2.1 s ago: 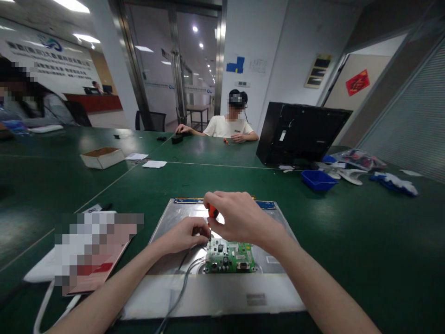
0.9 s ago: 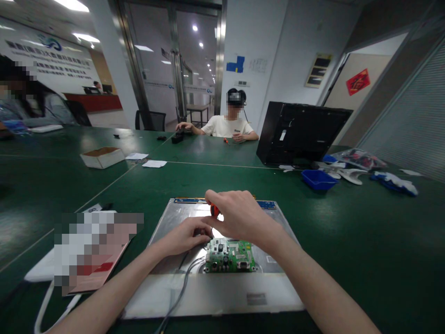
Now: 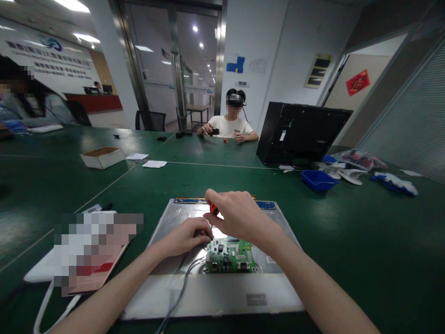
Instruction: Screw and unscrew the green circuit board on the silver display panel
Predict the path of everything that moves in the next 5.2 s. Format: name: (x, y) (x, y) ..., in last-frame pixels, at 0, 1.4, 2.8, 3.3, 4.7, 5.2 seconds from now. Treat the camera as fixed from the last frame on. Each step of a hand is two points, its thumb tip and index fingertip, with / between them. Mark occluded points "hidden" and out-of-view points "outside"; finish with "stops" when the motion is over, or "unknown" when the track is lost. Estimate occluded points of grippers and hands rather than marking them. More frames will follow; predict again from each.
orange and black screwdriver: (213, 212) (214, 213) (222, 202) (245, 196) (249, 209) (238, 209)
left hand: (210, 239)/(212, 240) (210, 239)/(210, 239) (206, 235)/(208, 235) (204, 226)/(205, 225) (204, 265)/(203, 266) (208, 271)/(207, 270)
right hand: (210, 214)/(212, 207) (215, 217)/(211, 209) (220, 204)/(220, 197) (245, 198)/(250, 193) (248, 209)/(251, 204) (224, 213)/(239, 208)

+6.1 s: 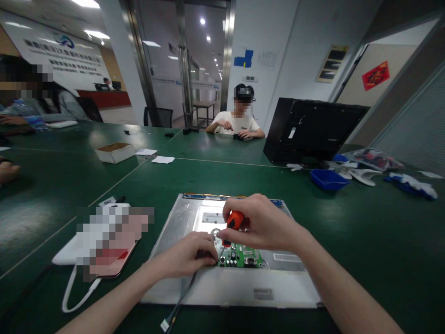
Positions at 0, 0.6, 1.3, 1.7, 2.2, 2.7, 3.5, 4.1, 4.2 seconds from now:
orange and black screwdriver: (233, 225) (232, 228) (233, 227) (231, 229) (228, 231) (223, 236) stops
right hand: (222, 235)/(228, 226) (219, 241)/(226, 229) (221, 240)/(228, 228) (220, 242)/(225, 230) (219, 244)/(222, 232) (218, 247)/(222, 237) (227, 243)/(222, 235) (225, 240)/(220, 233) (221, 240)/(222, 236)

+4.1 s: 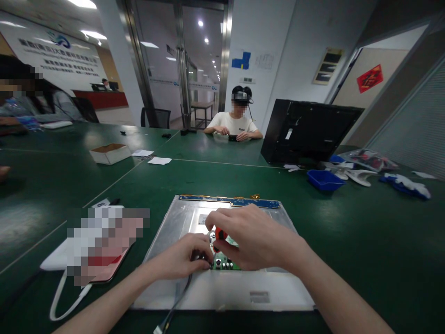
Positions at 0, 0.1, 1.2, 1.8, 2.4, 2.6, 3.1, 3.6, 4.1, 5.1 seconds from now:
orange and black screwdriver: (220, 236) (219, 237) (218, 237) (219, 238) (219, 241) (219, 240) (219, 241) (221, 240) (222, 240) (219, 246)
right hand: (220, 242)/(215, 236) (215, 242)/(216, 238) (214, 241)/(216, 236) (215, 245)/(221, 240) (221, 250)/(218, 243) (214, 246)/(217, 240) (213, 250)/(220, 243) (216, 251)/(222, 241) (218, 250)/(222, 240) (211, 258)/(220, 248)

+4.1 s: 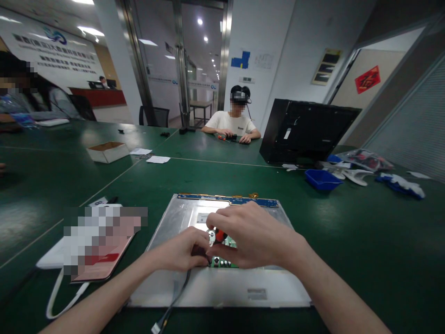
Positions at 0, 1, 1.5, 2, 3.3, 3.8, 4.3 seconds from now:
orange and black screwdriver: (220, 238) (217, 244) (218, 242) (218, 243) (213, 244) (212, 243) (215, 238)
right hand: (216, 248)/(220, 238) (208, 256)/(218, 246) (212, 249)/(218, 241) (211, 252)/(218, 243) (207, 249)/(213, 242) (202, 251)/(211, 238) (202, 243)/(216, 236)

